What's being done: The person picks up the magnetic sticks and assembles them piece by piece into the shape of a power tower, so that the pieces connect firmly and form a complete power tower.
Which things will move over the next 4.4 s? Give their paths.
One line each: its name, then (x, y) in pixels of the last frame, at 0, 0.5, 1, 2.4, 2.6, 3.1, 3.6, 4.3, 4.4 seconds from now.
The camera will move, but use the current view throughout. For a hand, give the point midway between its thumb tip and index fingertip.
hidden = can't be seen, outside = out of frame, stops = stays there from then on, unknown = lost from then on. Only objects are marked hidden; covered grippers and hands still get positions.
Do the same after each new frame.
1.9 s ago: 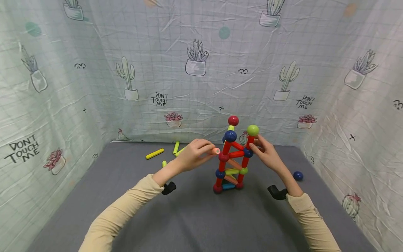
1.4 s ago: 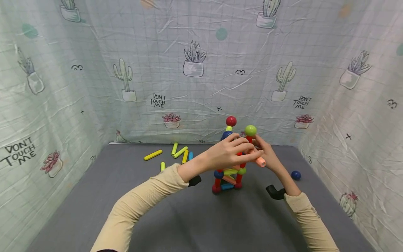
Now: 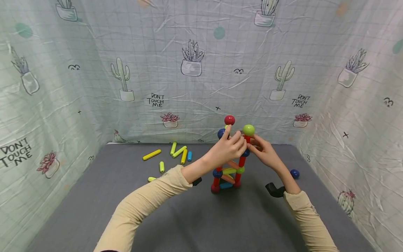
magnetic stick-and-ball tower: (230, 164) (230, 159) (223, 156) stops
long yellow magnetic stick: (184, 156) (184, 156) hidden (179, 161) (178, 156) (216, 116) (235, 125) (231, 139) (232, 140)
left hand: (240, 144) (218, 160) (210, 140) (178, 158) (176, 154) (216, 120) (232, 128) (227, 135) (228, 136)
right hand: (245, 140) (243, 149) (228, 156) (244, 130) stops

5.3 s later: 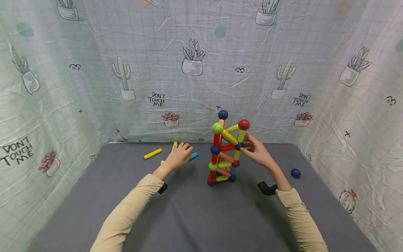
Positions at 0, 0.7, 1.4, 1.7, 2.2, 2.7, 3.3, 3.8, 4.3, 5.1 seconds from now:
short light-blue magnetic stick: (193, 156) (193, 158) (208, 120) (227, 123) (234, 129) (235, 131) (230, 128) stops
short lime magnetic stick: hidden (154, 179) hidden hidden hidden hidden (157, 180) (164, 169) (205, 126) (217, 122)
left hand: (191, 152) (192, 161) (206, 121) (225, 124) (230, 129) (230, 127) (161, 177) (165, 171) (205, 127) (218, 121)
right hand: (239, 142) (241, 146) (244, 134) (247, 129) (247, 130) (246, 131) (243, 139) (243, 139) (245, 130) (238, 107)

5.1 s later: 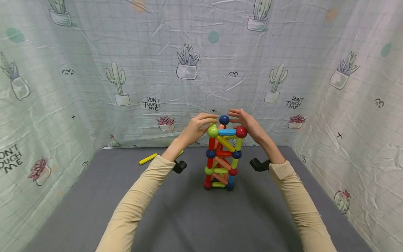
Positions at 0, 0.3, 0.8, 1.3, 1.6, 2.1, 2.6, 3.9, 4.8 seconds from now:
short lime magnetic stick: (212, 125) (216, 122) (216, 127) (222, 123) stops
short lime magnetic stick: (159, 170) (159, 170) (159, 170) (159, 170) (159, 170) (159, 170) (159, 170) (158, 170) (194, 129)
left hand: (213, 124) (213, 125) (215, 126) (211, 125) (206, 148) (208, 153) (203, 140) (159, 172) (195, 132)
right hand: (232, 110) (230, 109) (228, 110) (230, 112) (234, 122) (231, 131) (239, 134) (235, 128) (232, 130)

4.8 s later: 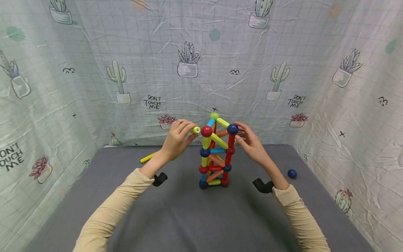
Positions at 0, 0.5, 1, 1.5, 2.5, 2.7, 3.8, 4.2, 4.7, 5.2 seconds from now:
short lime magnetic stick: (195, 130) (220, 128) stops
long yellow magnetic stick: (149, 157) (149, 157) (149, 157) (149, 157) (151, 156) (151, 157) (186, 123) (216, 98) (218, 101) (218, 101)
left hand: (196, 132) (220, 130) (222, 132) (222, 132) (150, 152) (149, 156) (182, 126) (214, 102) (205, 110) (182, 142)

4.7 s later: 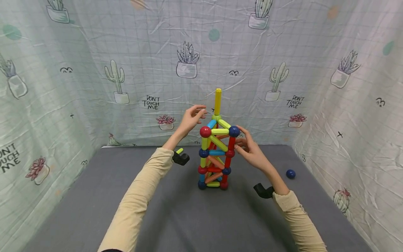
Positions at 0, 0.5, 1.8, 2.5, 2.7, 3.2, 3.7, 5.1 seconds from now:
long lime magnetic stick: (179, 152) (179, 152) (177, 150) (204, 103) (226, 105) (235, 111) stops
left hand: (204, 110) (181, 142) (174, 154) (207, 111) (228, 112) (236, 115) (190, 119) (169, 160)

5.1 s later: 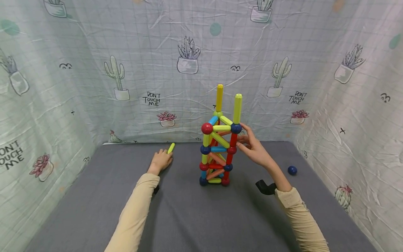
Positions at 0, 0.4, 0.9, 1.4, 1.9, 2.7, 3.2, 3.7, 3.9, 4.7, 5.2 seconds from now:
long lime magnetic stick: (171, 149) (171, 157) (180, 137) (202, 106) (207, 109) (209, 109) (209, 109) (211, 109) stops
dark blue magnetic ball: (292, 170) (292, 170) (292, 170) (292, 170) (292, 170) (288, 164) (287, 162) (266, 94) (253, 79) (219, 88) (219, 88)
left hand: (170, 157) (166, 159) (178, 140) (202, 110) (208, 113) (210, 108) (210, 103) (213, 100) stops
right hand: (237, 133) (237, 134) (237, 134) (237, 134) (245, 141) (288, 164) (283, 161) (264, 96) (250, 80) (223, 74) (227, 73)

